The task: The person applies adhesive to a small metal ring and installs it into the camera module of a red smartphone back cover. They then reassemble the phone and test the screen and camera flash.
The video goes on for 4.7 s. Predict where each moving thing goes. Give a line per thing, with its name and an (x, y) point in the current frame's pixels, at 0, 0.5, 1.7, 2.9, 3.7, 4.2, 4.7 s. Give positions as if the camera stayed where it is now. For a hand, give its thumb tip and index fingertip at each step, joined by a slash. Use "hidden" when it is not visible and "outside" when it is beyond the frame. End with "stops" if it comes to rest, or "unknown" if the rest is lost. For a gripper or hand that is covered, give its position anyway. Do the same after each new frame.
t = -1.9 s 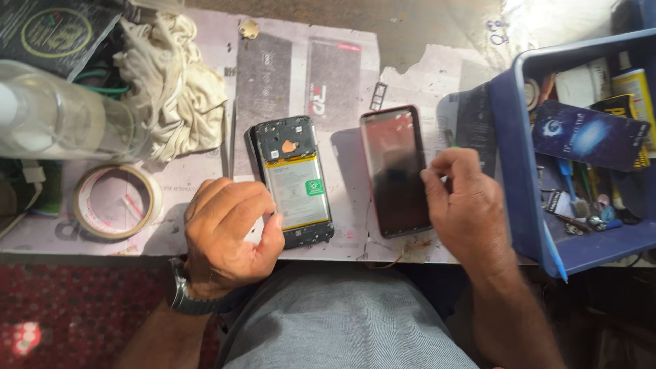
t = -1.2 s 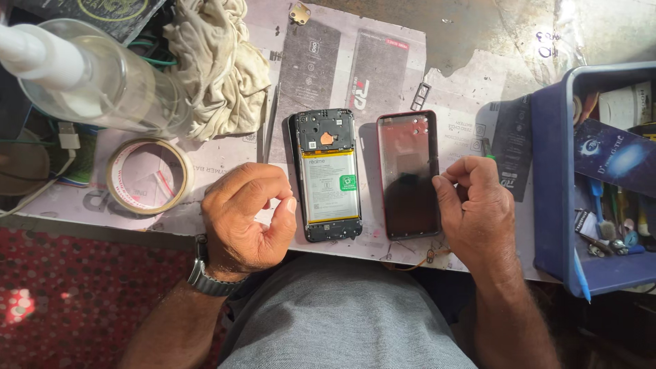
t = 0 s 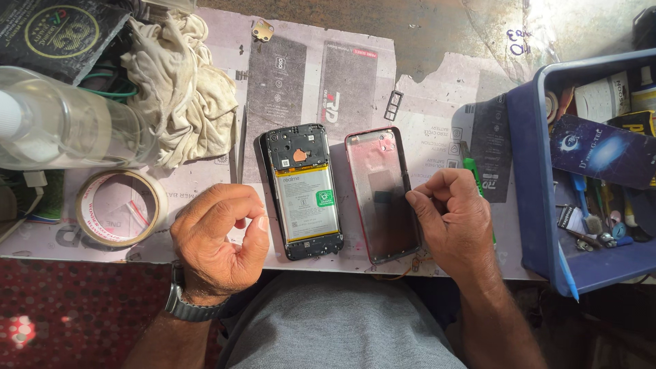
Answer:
red phone back cover: (382, 195) (385, 204) (399, 193) (380, 183) stops
left hand: (262, 212)/(255, 211) (262, 211)/(256, 209) (265, 202)/(257, 202) outside unknown
right hand: (412, 194)/(430, 186) (413, 200)/(431, 190) (431, 193)/(455, 185) (465, 236)/(489, 245) unknown

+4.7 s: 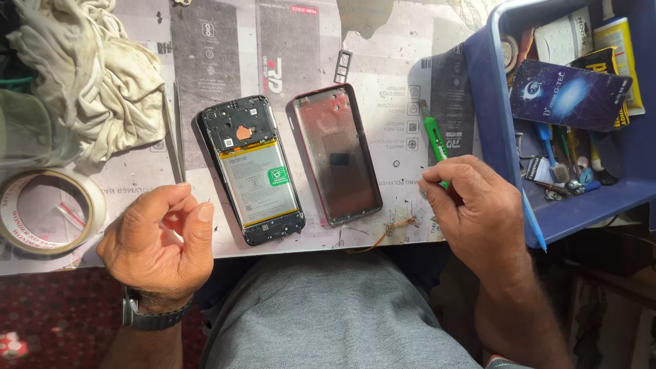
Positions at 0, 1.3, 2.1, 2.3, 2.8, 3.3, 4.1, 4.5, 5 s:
yellow T7000 glue tube: (618, 56) (618, 56) (618, 56) (592, 54) (522, 143) (415, 280) (410, 279) (415, 278) (404, 274)
small white glue cap: (608, 9) (608, 9) (608, 9) (582, 23) (510, 109) (380, 266) (368, 265) (377, 270) (366, 263)
dark blue printed card: (569, 95) (569, 95) (545, 120) (545, 126) stops
yellow and black packet: (603, 74) (604, 70) (585, 106) (583, 112) stops
left hand: (205, 200)/(176, 188) (202, 187)/(178, 164) (225, 190)/(202, 177) (227, 191)/(203, 177) (231, 197)/(204, 178) (378, 264)/(382, 241) (362, 252)/(356, 241) (349, 251)/(371, 245) (334, 248)/(361, 244)
right hand: (421, 182)/(428, 176) (597, 62)/(606, 55) (570, 61)/(606, 46) (566, 59)/(611, 26) (608, 92)/(648, 63) (380, 295)/(377, 234) (396, 302)/(399, 245) (402, 296)/(399, 246) (396, 289)/(394, 243)

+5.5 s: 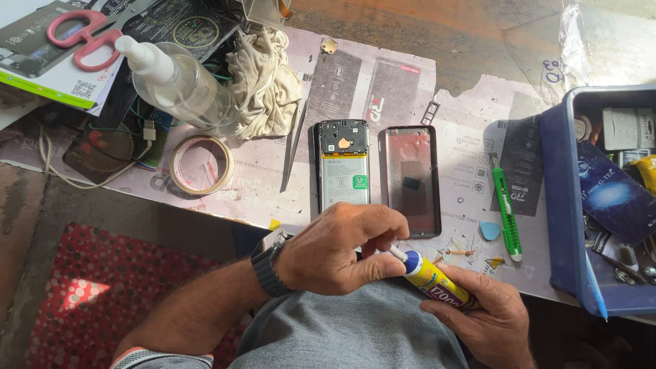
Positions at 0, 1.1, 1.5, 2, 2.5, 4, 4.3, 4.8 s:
yellow T7000 glue tube: (438, 283) (551, 309) (559, 318) (534, 303) (532, 294) (463, 260) (512, 222) (470, 172)
small white glue cap: (397, 253) (468, 222) (488, 212) (488, 212) (488, 212) (488, 212) (488, 212) hidden
left hand: (396, 268)/(389, 245) (466, 213)/(470, 220) (462, 198)/(467, 192) (457, 205)/(458, 200) (459, 201)/(450, 204) (346, 235)/(341, 221) (351, 239)/(350, 234) (373, 235)/(378, 231)
right hand: (426, 308)/(440, 268) (519, 320)/(553, 297) (532, 334)/(555, 306) (516, 324)/(531, 289) (515, 319)/(530, 285) (474, 279)/(476, 251) (524, 249)/(523, 225) (458, 201)/(471, 188)

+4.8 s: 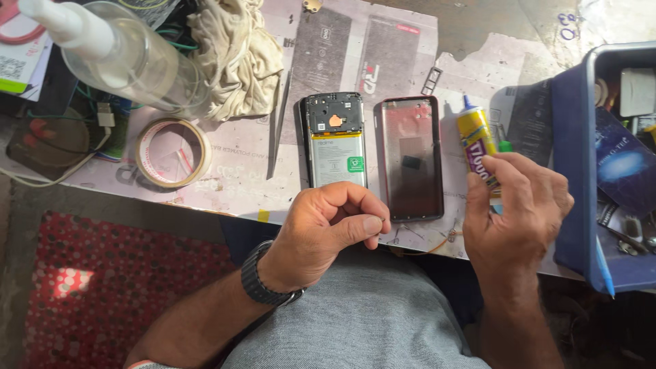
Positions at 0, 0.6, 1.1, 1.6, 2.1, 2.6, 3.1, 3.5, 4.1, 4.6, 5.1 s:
yellow T7000 glue tube: (479, 149) (487, 153) (487, 153) (487, 153) (487, 153) (487, 153) (487, 153) (487, 153) (490, 148) (530, 144) (467, 262)
small metal ring: hidden hidden hidden hidden (382, 235) (377, 237) (370, 234) (366, 235) (370, 233) (374, 225) (361, 224)
left hand: (373, 223)/(378, 218) (378, 225)/(378, 216) (379, 233)/(382, 221) (373, 237)/(374, 225) (376, 240)/(382, 223) (373, 247)/(375, 231) (364, 241)/(369, 228) (359, 241)/(365, 228) (364, 241)/(367, 227) (372, 233)/(371, 219) (358, 234)/(359, 219)
right hand: (463, 180)/(479, 167) (385, 229)/(386, 220) (380, 227)/(393, 217) (374, 232)/(387, 222) (394, 238)/(381, 231) (387, 234)/(384, 241) (386, 235)/(376, 241) (384, 239)/(373, 243) (475, 169)/(506, 138) (504, 159)/(533, 129) (458, 275)/(481, 239)

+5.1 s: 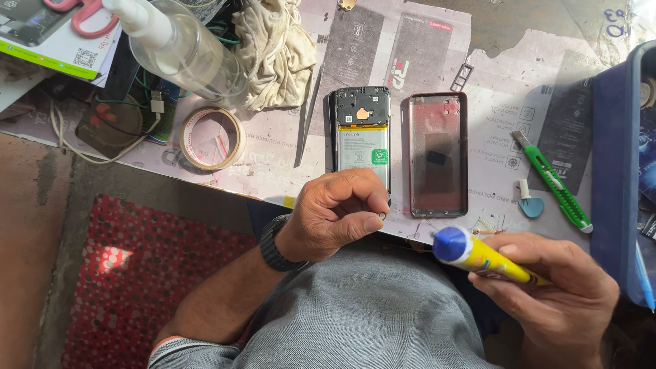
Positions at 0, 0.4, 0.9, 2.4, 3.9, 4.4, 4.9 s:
yellow T7000 glue tube: (490, 261) (480, 262) (473, 250) (474, 246) (476, 245) (501, 246) (556, 238)
right hand: (480, 276)/(507, 241) (487, 273)/(526, 253) (499, 258)/(544, 236) (496, 253)/(548, 232) (498, 253)/(546, 236) (526, 261)/(572, 245) (581, 258)/(594, 240)

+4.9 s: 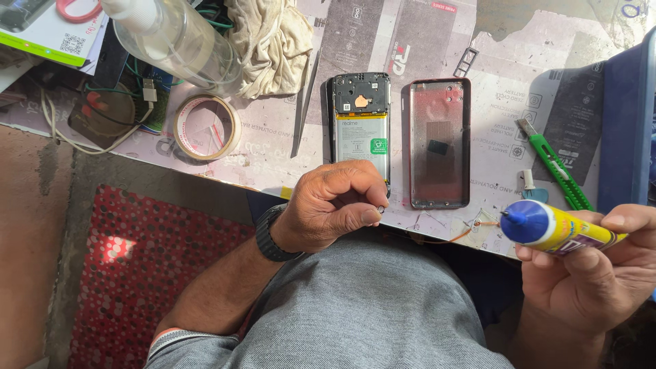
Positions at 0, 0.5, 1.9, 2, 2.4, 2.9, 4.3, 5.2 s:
yellow T7000 glue tube: (562, 231) (492, 240) (476, 239) (476, 238) (476, 238) (477, 239) (533, 244) (553, 195)
small metal ring: (380, 210) (386, 213) (387, 216) (386, 216) (386, 216) (385, 215) (382, 213) (451, 198)
left hand: (375, 219)/(378, 204) (383, 222)/(384, 207) (382, 227)/(384, 210) (382, 227)/(383, 210) (381, 226)/(383, 211) (379, 224)/(383, 209) (378, 222)/(379, 204) (445, 200)/(450, 194)
right hand: (587, 251)/(601, 232) (519, 252)/(562, 230) (500, 247)/(548, 229) (500, 245)/(548, 229) (501, 246)/(550, 229) (502, 248)/(552, 231) (560, 264)/(596, 237) (548, 231)/(560, 191)

